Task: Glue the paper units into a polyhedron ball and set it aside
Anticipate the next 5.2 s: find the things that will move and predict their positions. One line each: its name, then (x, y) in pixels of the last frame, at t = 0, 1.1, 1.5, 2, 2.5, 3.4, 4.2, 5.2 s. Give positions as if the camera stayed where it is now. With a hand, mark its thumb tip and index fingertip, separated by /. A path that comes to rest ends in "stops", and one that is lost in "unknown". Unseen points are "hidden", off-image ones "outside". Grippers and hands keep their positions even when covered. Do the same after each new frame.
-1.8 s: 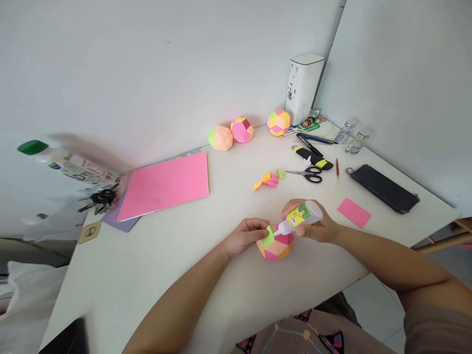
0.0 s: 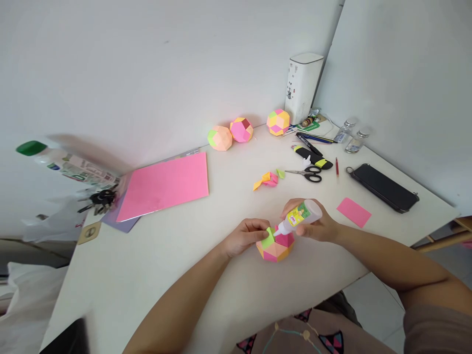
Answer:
glue bottle with yellow-green label: (299, 215) (283, 211) (286, 208) (287, 200) stops
right hand: (296, 234)/(285, 221) (280, 223)/(269, 211) (282, 213)/(274, 214) (279, 233)/(271, 229) (281, 236)/(277, 229) (280, 236)/(276, 230) (280, 236)/(276, 230) (276, 236)/(275, 231)

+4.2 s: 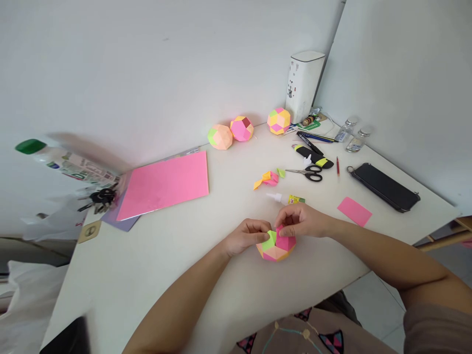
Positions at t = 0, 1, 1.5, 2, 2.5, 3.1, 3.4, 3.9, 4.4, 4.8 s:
partly assembled multicolored paper ball: (276, 246) (277, 249) (276, 249) (277, 238) (276, 228) (274, 220) (274, 224) (273, 224) (269, 214) (277, 240)
left hand: (270, 237)/(269, 242) (276, 239)/(268, 245) (277, 238)/(265, 245) (264, 219)/(274, 224) (266, 225)/(269, 209) (259, 213)/(267, 204) (266, 220)/(271, 210) (263, 215)/(270, 207) (262, 215)/(268, 201) (269, 233)/(272, 222)
right hand: (280, 235)/(277, 229) (276, 236)/(275, 230) (275, 235)/(275, 230) (279, 224)/(280, 220) (279, 212)/(277, 211) (280, 213)/(278, 208) (279, 227)/(273, 215) (279, 216)/(274, 216) (280, 212)/(272, 202) (278, 233)/(268, 221)

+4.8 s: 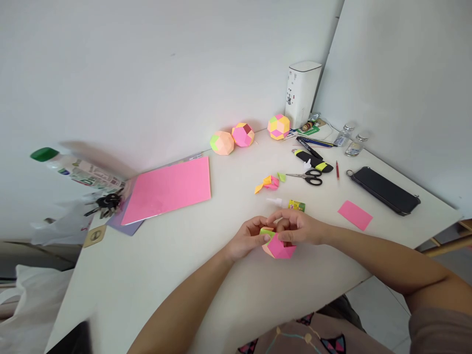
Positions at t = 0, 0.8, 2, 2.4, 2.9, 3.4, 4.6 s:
partly assembled multicolored paper ball: (278, 244) (275, 246) (274, 251) (274, 270) (274, 273) (274, 277) (278, 248)
orange folded paper unit: (259, 188) (259, 188) (259, 185) (249, 210) (272, 221) stops
pink folded paper unit: (275, 182) (275, 182) (275, 182) (275, 182) (271, 188) (266, 196) (258, 200)
left hand: (270, 236)/(273, 225) (271, 237)/(267, 242) (273, 238)/(269, 239) (271, 262)/(269, 257) (271, 265)/(267, 261) (271, 270)/(268, 265) (274, 245)/(272, 246)
right hand: (279, 236)/(269, 224) (286, 202)/(284, 202) (254, 187)/(260, 182) (254, 221)/(248, 223) (257, 192)/(261, 194) (265, 220)/(261, 228) (304, 203)/(293, 193)

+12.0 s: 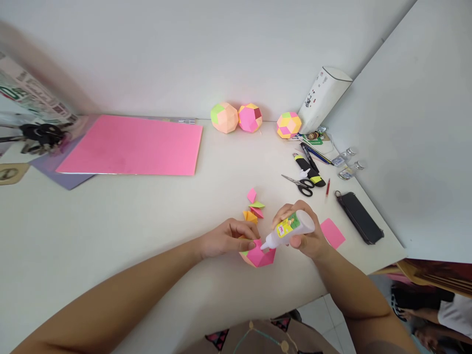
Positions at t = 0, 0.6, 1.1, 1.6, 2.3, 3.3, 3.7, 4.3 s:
partly assembled multicolored paper ball: (257, 254) (258, 254) (258, 255) (258, 254) (259, 268) (257, 261) (257, 254) (257, 248)
glue bottle with yellow-green label: (288, 228) (292, 229) (291, 225) (295, 211) (275, 199) (289, 190) stops
orange folded paper unit: (251, 218) (251, 218) (251, 218) (251, 218) (251, 218) (255, 211) (259, 221) (262, 229)
left hand: (255, 247)/(259, 249) (255, 246)/(259, 249) (254, 247)/(258, 249) (255, 246)/(256, 250) (255, 263)/(250, 265) (255, 252)/(249, 257) (255, 244)/(251, 250) (254, 241)/(252, 247)
right hand: (292, 243)/(291, 224) (291, 243)/(291, 225) (291, 239)/(292, 222) (300, 212)/(295, 206) (274, 202)/(273, 197) (258, 217)/(262, 218) (262, 222)/(264, 224) (261, 225)/(264, 229)

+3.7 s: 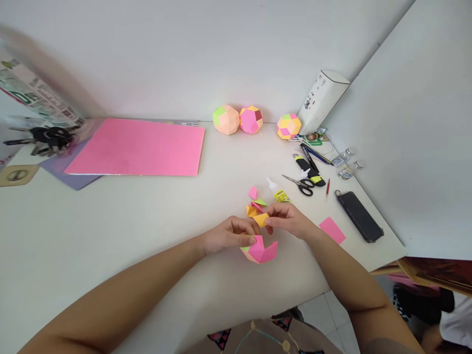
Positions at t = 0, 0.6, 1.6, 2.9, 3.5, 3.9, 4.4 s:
partly assembled multicolored paper ball: (259, 251) (259, 246) (258, 244) (257, 241) (257, 241) (253, 233) (260, 215)
orange folded paper unit: (260, 219) (264, 227) (263, 228) (262, 231) (263, 231) (266, 223) (268, 216)
left hand: (257, 242)/(253, 247) (256, 238)/(254, 244) (255, 237)/(255, 242) (254, 233)/(246, 240) (256, 234)/(248, 240) (244, 210)/(262, 215) (254, 217)/(261, 199)
right hand: (264, 221)/(266, 223) (262, 223)/(265, 227) (263, 223)/(267, 228) (263, 224)/(268, 233) (262, 229)/(269, 234) (266, 221)/(268, 226) (266, 217)/(267, 222)

